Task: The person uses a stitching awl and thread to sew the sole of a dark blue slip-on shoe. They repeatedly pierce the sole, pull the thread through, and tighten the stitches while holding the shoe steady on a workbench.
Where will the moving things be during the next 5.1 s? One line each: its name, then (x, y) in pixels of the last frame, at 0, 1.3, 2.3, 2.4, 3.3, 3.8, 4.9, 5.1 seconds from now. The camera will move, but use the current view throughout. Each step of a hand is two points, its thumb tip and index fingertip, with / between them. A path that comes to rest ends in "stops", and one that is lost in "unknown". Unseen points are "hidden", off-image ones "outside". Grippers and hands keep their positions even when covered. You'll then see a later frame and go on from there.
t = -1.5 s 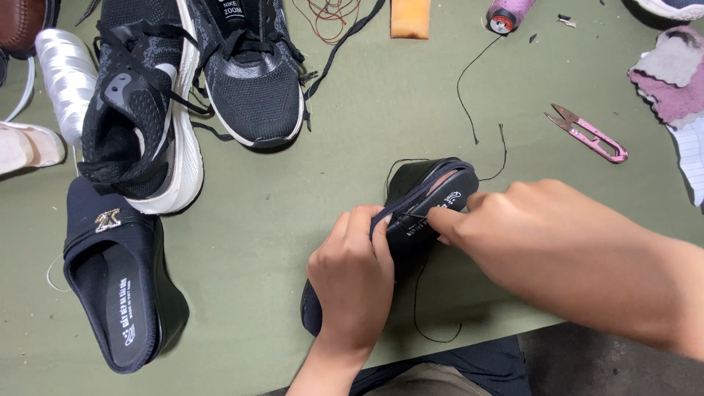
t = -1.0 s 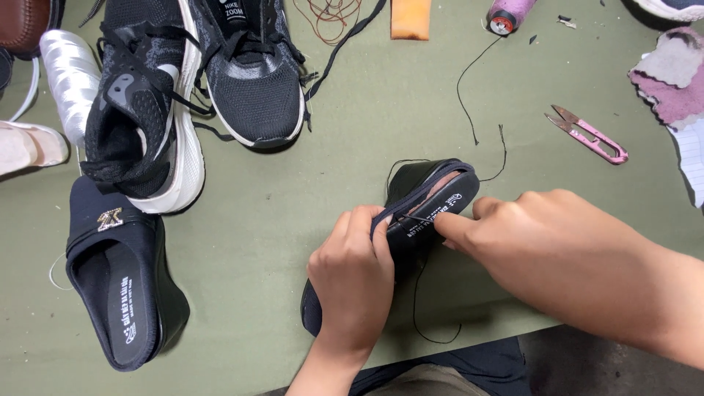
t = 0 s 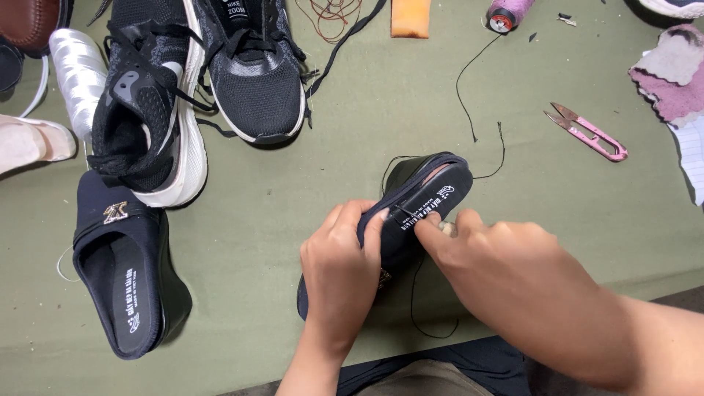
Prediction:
dark blue slip-on wedge shoe: (398, 229) (414, 220) (415, 221) (420, 217) (413, 211) (410, 203) (399, 201) (397, 200)
wooden-handled stitching awl: (444, 228) (437, 238) (436, 242) (441, 244) (437, 231) hidden hidden hidden
left hand: (376, 213)/(374, 214) (389, 210)/(390, 209) (401, 220)/(400, 217) (401, 230)/(406, 217) (397, 238)/(402, 219) (401, 242)/(405, 218) (390, 232)/(392, 216) (386, 226)/(389, 213)
right hand: (486, 243)/(449, 243) (452, 272)/(451, 242) (445, 273)/(448, 246) (447, 274)/(448, 248) (457, 279)/(445, 239) (457, 271)/(441, 235) (440, 262)/(426, 227) (438, 254)/(424, 222)

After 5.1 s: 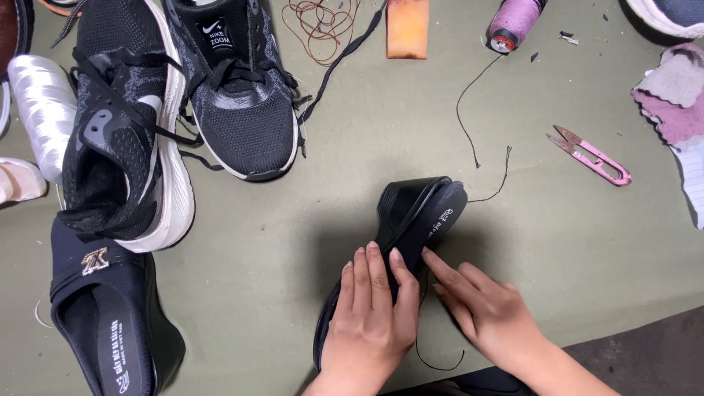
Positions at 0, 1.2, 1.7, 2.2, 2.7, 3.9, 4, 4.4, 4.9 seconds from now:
dark blue slip-on wedge shoe: (403, 244) (368, 253) (363, 246) (362, 246) (360, 243) (421, 268) (421, 265) (418, 259) (374, 248)
wooden-handled stitching awl: hidden (396, 243) (384, 254) hidden hidden (442, 273) (442, 272) (439, 267) (411, 243)
left hand: (392, 275)/(393, 257) (347, 232)/(341, 236) (349, 231)/(342, 228) (347, 229)/(340, 227) (345, 230)/(341, 229) (409, 291)/(416, 279) (410, 294)/(418, 282) (415, 294)/(398, 246) (353, 235)/(358, 234)
right hand: (443, 288)/(427, 256) (416, 273)/(391, 236) (394, 269)/(377, 240) (399, 252)/(386, 248) (394, 254)/(380, 239) (454, 304)/(449, 280) (456, 302)/(450, 280) (455, 297)/(448, 275) (430, 262)/(406, 247)

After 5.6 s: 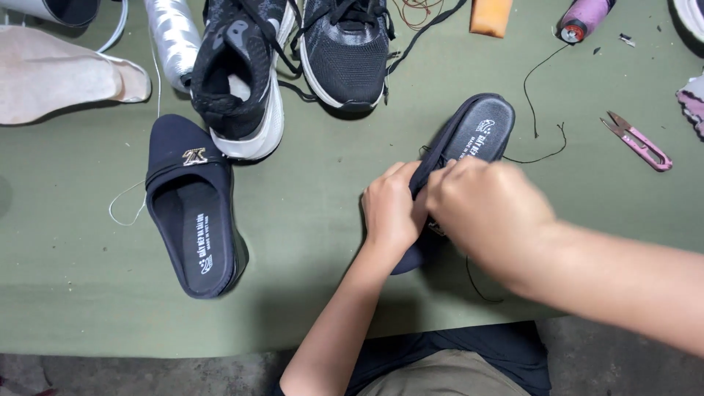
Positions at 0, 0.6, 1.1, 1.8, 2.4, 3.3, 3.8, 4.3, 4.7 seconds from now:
dark blue slip-on wedge shoe: (431, 176) (445, 183) (445, 185) (449, 188) (488, 181) (508, 208) (505, 204) (510, 209) (514, 214)
wooden-handled stitching awl: (481, 155) (476, 134) (469, 148) (461, 163) (502, 203) (517, 184) (537, 194) (545, 199) (541, 205)
left hand: (436, 178)/(425, 179) (441, 178)/(426, 171) (442, 177)/(431, 164) (443, 178)/(431, 162) (466, 190)/(471, 175) (504, 199)/(491, 200) (501, 200)/(483, 204) (505, 201)/(492, 193) (506, 203)/(491, 187)
right hand: (465, 183)/(460, 191) (475, 156)/(462, 156) (481, 170)/(473, 173) (467, 164)/(468, 162) (513, 229)/(511, 207) (550, 210)/(564, 208) (544, 203)/(547, 196) (553, 206)/(541, 191) (557, 219)/(547, 201)

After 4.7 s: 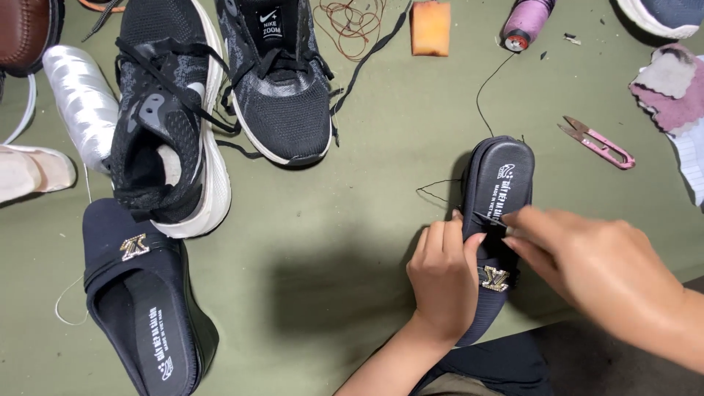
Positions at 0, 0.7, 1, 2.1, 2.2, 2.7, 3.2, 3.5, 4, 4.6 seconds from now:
dark blue slip-on wedge shoe: (487, 244) (489, 243) (491, 242) (475, 217) (477, 218) (480, 218) (473, 215) (468, 221) (424, 255) (430, 261)
wooden-handled stitching awl: (513, 231) (515, 225) (526, 226) (492, 258) (496, 258) (488, 255) (484, 250) (483, 252) (479, 260) (483, 262)
black stitching thread: (431, 187) (431, 187) (431, 187) (431, 187) (431, 187) (431, 187) (431, 187) (431, 187) (428, 218) (436, 227)
left hand: (477, 232)/(459, 219) (476, 232)/(460, 218) (480, 234)/(459, 216) (457, 207)/(463, 216) (455, 208)/(464, 214) (459, 208)/(464, 217) (453, 210)/(459, 216) (473, 242)/(463, 203) (430, 223)/(432, 215) (430, 225)/(425, 227)
right hand: (531, 245)/(518, 227) (544, 239)/(512, 222) (515, 239)/(518, 224) (480, 262)/(492, 246) (484, 259)/(498, 244) (496, 251)/(477, 257) (492, 247)/(472, 247) (490, 253)/(475, 247) (485, 262)/(469, 252) (490, 264)/(474, 255)

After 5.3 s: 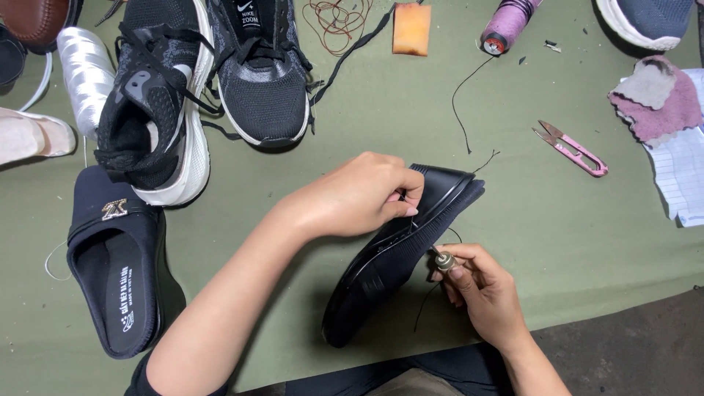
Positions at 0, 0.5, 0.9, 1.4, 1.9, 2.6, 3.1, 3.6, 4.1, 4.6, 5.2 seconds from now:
dark blue slip-on wedge shoe: (398, 251) (394, 248) (390, 253) (420, 232) (413, 228) (409, 218) (409, 218) (416, 192) (412, 198) (415, 201) (409, 195)
wooden-handled stitching awl: (445, 263) (443, 256) (443, 252) (441, 262) (445, 271) (439, 257) (439, 259) (431, 239) (426, 238) (422, 245) (419, 256)
black stitching thread: (415, 216) (418, 211) (446, 225) (459, 232) (378, 227) (393, 219) (393, 216) (402, 191) (356, 200) (364, 208) (365, 210)
left hand: (412, 208)/(400, 213) (417, 203)/(408, 204) (414, 197)/(404, 208) (401, 221)/(396, 229) (400, 239)/(393, 258) (390, 228)/(395, 238) (387, 227)/(391, 241) (390, 204)/(393, 220) (396, 195)/(401, 203) (391, 208)/(403, 208) (382, 212)/(403, 225)
right hand: (451, 265)/(438, 253) (449, 259)/(436, 246) (446, 255)/(434, 247) (449, 260)/(421, 276) (432, 278)/(438, 268) (432, 262)/(431, 246) (426, 264)/(437, 250) (419, 243)/(429, 235) (416, 243)/(423, 237) (419, 252)/(403, 251) (415, 265)/(405, 264)

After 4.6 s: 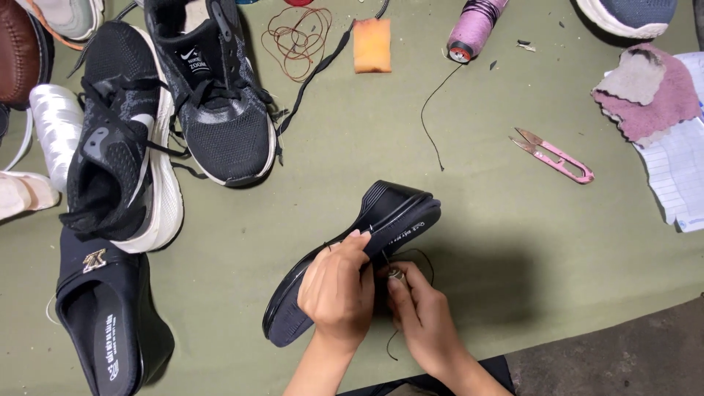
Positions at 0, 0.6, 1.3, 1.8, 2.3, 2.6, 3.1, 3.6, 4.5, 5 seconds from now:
dark blue slip-on wedge shoe: (374, 240) (371, 230) (375, 238) (377, 250) (375, 262) (381, 258) (383, 261) (364, 242) (368, 234) (383, 234)
wooden-handled stitching awl: (396, 275) (397, 282) (403, 288) (406, 287) (416, 294) (413, 286) (414, 283) (428, 276) (492, 233) (492, 233)
black stitching thread: (328, 246) (332, 243) (332, 243) (337, 249) (432, 271) (397, 368) (400, 373) (417, 339) (408, 332) (412, 324)
left hand: (349, 250)/(364, 247) (343, 252)/(367, 262) (346, 240)/(364, 250) (353, 249)/(367, 248) (378, 248)/(362, 234) (359, 234)/(358, 229) (351, 234)/(355, 227) (358, 226)/(328, 196) (356, 232)/(339, 204) (389, 256)/(372, 231)
right hand: (395, 280)/(381, 278) (395, 291)/(387, 288) (399, 294)/(391, 294) (406, 288)/(392, 300) (408, 286)/(413, 302) (404, 275)/(406, 277) (409, 273)/(414, 271) (424, 275)/(428, 262) (383, 223)/(385, 227) (410, 226)/(407, 231)

